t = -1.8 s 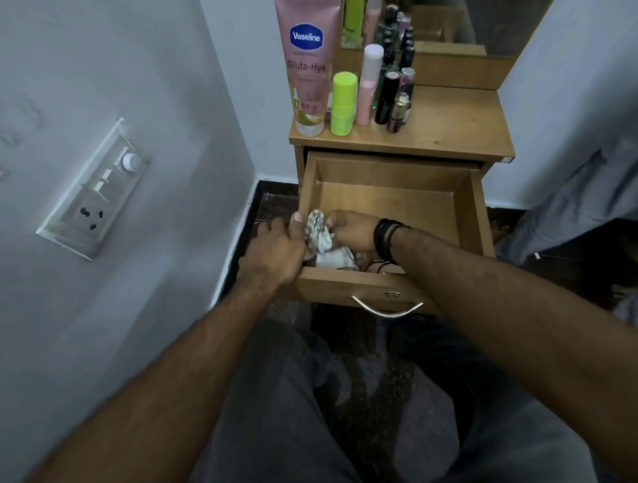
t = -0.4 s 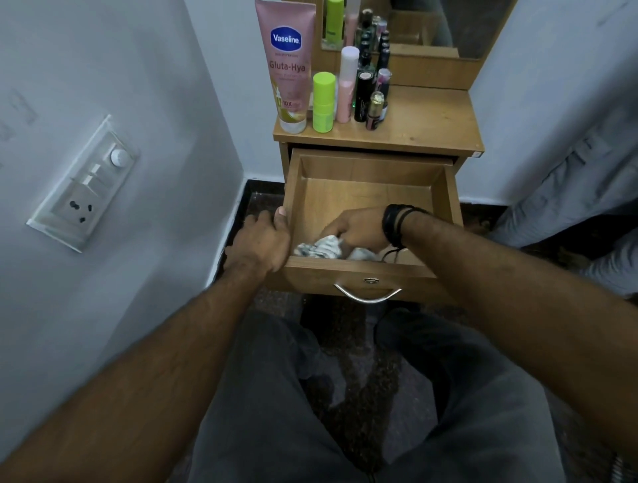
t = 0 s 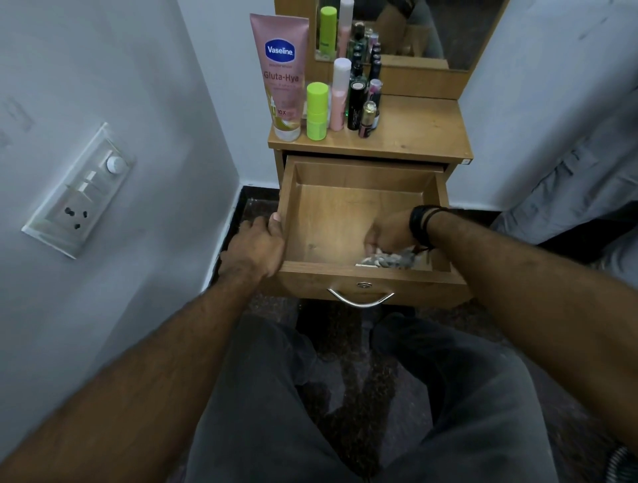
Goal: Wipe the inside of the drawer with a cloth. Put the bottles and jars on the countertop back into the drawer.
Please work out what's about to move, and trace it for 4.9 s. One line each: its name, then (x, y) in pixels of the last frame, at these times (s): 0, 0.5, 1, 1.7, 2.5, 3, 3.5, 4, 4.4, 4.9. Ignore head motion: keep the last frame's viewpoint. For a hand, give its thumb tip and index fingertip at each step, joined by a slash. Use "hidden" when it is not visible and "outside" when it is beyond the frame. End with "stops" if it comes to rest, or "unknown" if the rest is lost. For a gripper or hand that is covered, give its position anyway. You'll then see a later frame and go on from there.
striped white cloth: (389, 260) (370, 256) (348, 195) (347, 216) (477, 141) (460, 102) stops
left hand: (274, 211)/(265, 220) (275, 213)/(267, 221) (275, 214)/(269, 225) (319, 197)/(300, 188) (445, 134)/(443, 122) (433, 154)/(426, 138) (437, 133)/(423, 128) (443, 125)/(428, 121) (404, 122)/(395, 115) (356, 117)/(361, 106)
right hand: (388, 242)/(376, 261) (386, 259)/(359, 260) (357, 213)/(355, 204) (368, 219)/(352, 210) (464, 161)/(466, 144) (447, 139)/(443, 131) (439, 130)/(442, 122) (446, 125)/(446, 115) (416, 121)/(414, 118) (393, 98)/(378, 88)

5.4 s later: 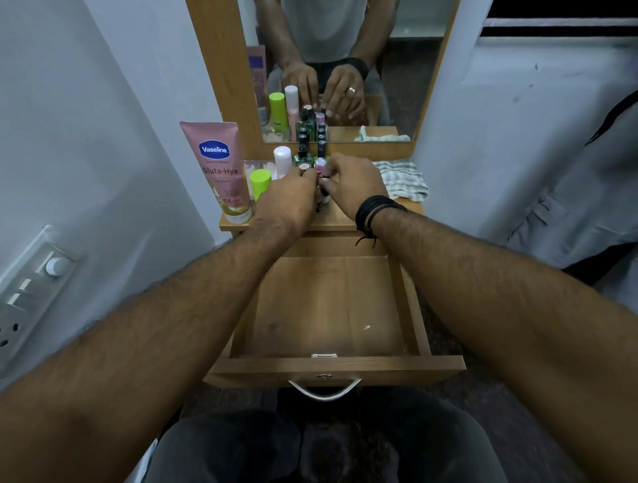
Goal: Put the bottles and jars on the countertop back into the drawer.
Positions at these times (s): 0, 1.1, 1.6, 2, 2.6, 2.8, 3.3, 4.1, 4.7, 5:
black cosmetic tube: (304, 168) (304, 168) (304, 168) (304, 168) (304, 168) (304, 168) (304, 168) hidden hidden (318, 176)
pink and red lip balm: (320, 166) (320, 166) (320, 166) (320, 166) (320, 166) (320, 166) (320, 166) (321, 180) stops
left hand: (312, 191)/(307, 183) (365, 255)/(364, 251) (373, 249)/(371, 244) (375, 248)/(371, 246) (371, 252)/(368, 244) (358, 237)/(353, 235) (290, 186)/(288, 150) (298, 190)/(304, 176) (304, 181)/(305, 170) (306, 177)/(309, 169)
right hand: (324, 177)/(324, 173) (390, 248)/(386, 247) (389, 242)/(389, 246) (390, 242)/(391, 245) (389, 247)/(392, 245) (367, 235)/(371, 234) (311, 180)/(310, 162) (319, 168)/(318, 159) (321, 167)/(324, 166) (329, 164)/(328, 162)

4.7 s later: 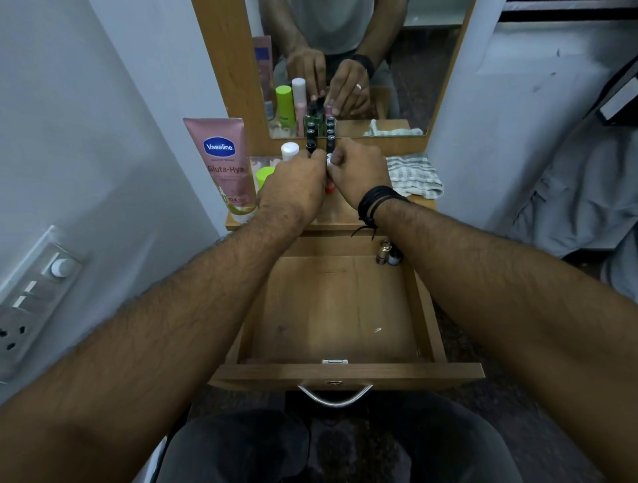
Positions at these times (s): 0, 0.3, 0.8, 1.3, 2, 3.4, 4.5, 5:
black cosmetic tube: hidden (328, 173) (377, 254) (390, 266) (393, 260) stops
pink and red lip balm: (330, 177) (334, 174) (390, 248) (398, 262) stops
pink bottle with white cap: (290, 152) (290, 152) (290, 152) (290, 152) (290, 152) hidden hidden (375, 269)
small peach nail polish: hidden hidden (321, 180) (321, 180) (321, 180) hidden (337, 185) (398, 257)
left hand: (312, 179)/(314, 167) (315, 174)/(318, 166) (377, 232)/(379, 222) (387, 260)/(386, 251) (393, 259)/(388, 250) (299, 171)/(303, 141) (310, 163)/(315, 142) (379, 241)/(385, 215)
right hand: (330, 163)/(333, 163) (339, 160)/(338, 159) (396, 231)/(397, 224) (405, 256)/(401, 249) (401, 250)/(404, 247) (331, 179)/(331, 166) (347, 176)/(341, 171) (408, 243)/(404, 237)

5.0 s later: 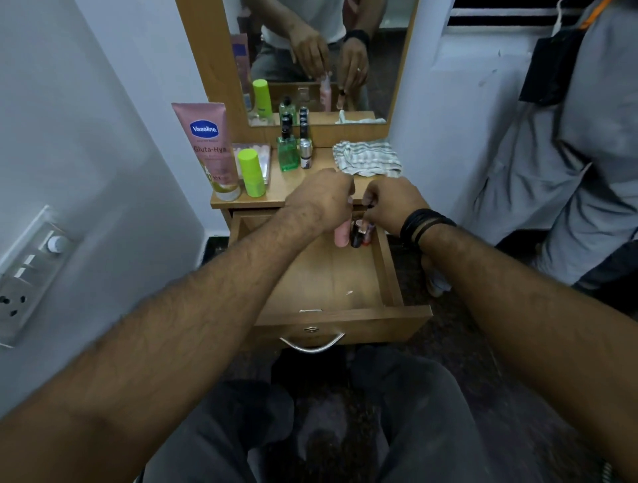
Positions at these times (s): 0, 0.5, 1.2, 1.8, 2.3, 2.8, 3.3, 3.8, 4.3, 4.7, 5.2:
pink bottle with white cap: (342, 232) (352, 244) (353, 242) (351, 241) (352, 297) (355, 302) stops
small peach nail polish: (363, 224) (368, 238) hidden hidden hidden hidden hidden hidden hidden hidden hidden
green glass bottle: (288, 151) (288, 151) (288, 151) (288, 151) (288, 151) (288, 151) (288, 151) (288, 151) (289, 154) (292, 154) (338, 227)
small silver bottle: (306, 153) (306, 153) (306, 153) (306, 153) (306, 153) (306, 153) (306, 153) (306, 153) (303, 153) (316, 151) (359, 223)
left hand: (344, 208)/(350, 188) (350, 241)/(355, 220) (351, 248)/(358, 220) (351, 237)/(351, 217) (326, 291)/(332, 281) (331, 295)/(328, 285) (286, 140)/(289, 130) (284, 133)/(288, 128) (282, 133)/(284, 109) (290, 131)/(289, 96) (341, 202)/(341, 174)
right hand: (370, 211)/(367, 207) (367, 235)/(371, 231) (369, 231)/(372, 230) (363, 237)/(362, 229) (355, 290)/(345, 276) (349, 289)/(346, 279) (315, 150)/(313, 140) (304, 145)/(302, 135) (302, 145)/(306, 141) (317, 143)/(316, 136) (360, 215)/(364, 207)

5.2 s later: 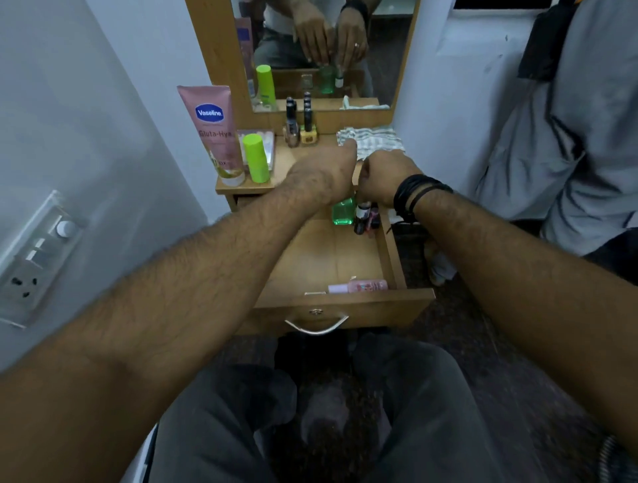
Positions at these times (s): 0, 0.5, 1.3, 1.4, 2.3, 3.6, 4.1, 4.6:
green glass bottle: (343, 210) (357, 236) (362, 234) (362, 234) (356, 232) stops
small silver bottle: (363, 207) (371, 233) stops
mauve nail polish: (292, 132) (292, 132) (292, 132) (292, 132) hidden hidden (342, 199) hidden
yellow nail polish: (309, 132) (309, 132) (309, 132) (309, 132) hidden (312, 134) (360, 201) (370, 246)
left hand: (346, 187)/(345, 158) (353, 221)/(353, 199) (352, 223)/(357, 204) (353, 223)/(356, 204) (305, 140)/(310, 129) (298, 124)/(298, 117) (345, 181)/(343, 172) (357, 234)/(352, 228)
right hand: (364, 200)/(368, 191) (375, 226)/(378, 223) (372, 230)/(374, 220) (373, 229)/(374, 221) (326, 143)/(326, 137) (317, 113)/(314, 108) (364, 175)/(360, 175) (376, 232)/(369, 228)

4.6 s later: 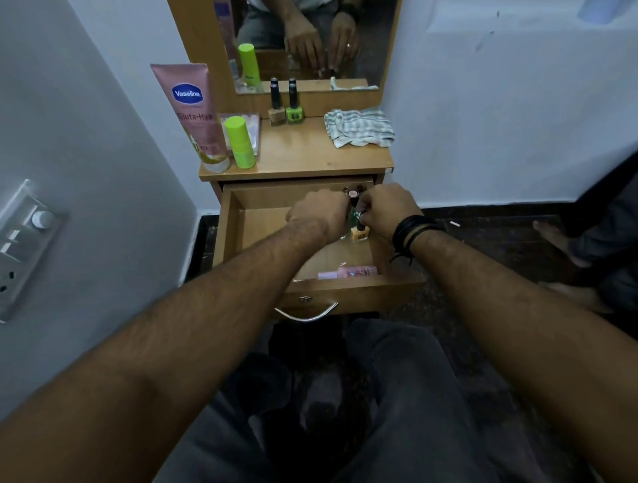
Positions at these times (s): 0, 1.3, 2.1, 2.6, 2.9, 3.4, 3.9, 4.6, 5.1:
beige nail polish: (277, 111) (277, 111) hidden hidden hidden hidden (342, 232) hidden hidden
lime green nail polish: (294, 110) (294, 110) (294, 110) (294, 110) (290, 109) (322, 125) (363, 229) (361, 238) (361, 240)
left hand: (346, 220)/(341, 213) (343, 224)/(343, 207) (296, 106)/(298, 99) (280, 101)/(273, 85) (276, 94)/(274, 82) (298, 94)/(301, 90) (341, 204)/(342, 196) (338, 230)/(343, 228) (339, 234)/(347, 223)
right hand: (365, 217)/(359, 213) (362, 219)/(362, 209) (319, 113)/(318, 99) (291, 94)/(284, 78) (297, 91)/(292, 83) (328, 100)/(322, 100) (366, 202)/(364, 205) (368, 225)/(366, 218) (369, 228)/(366, 218)

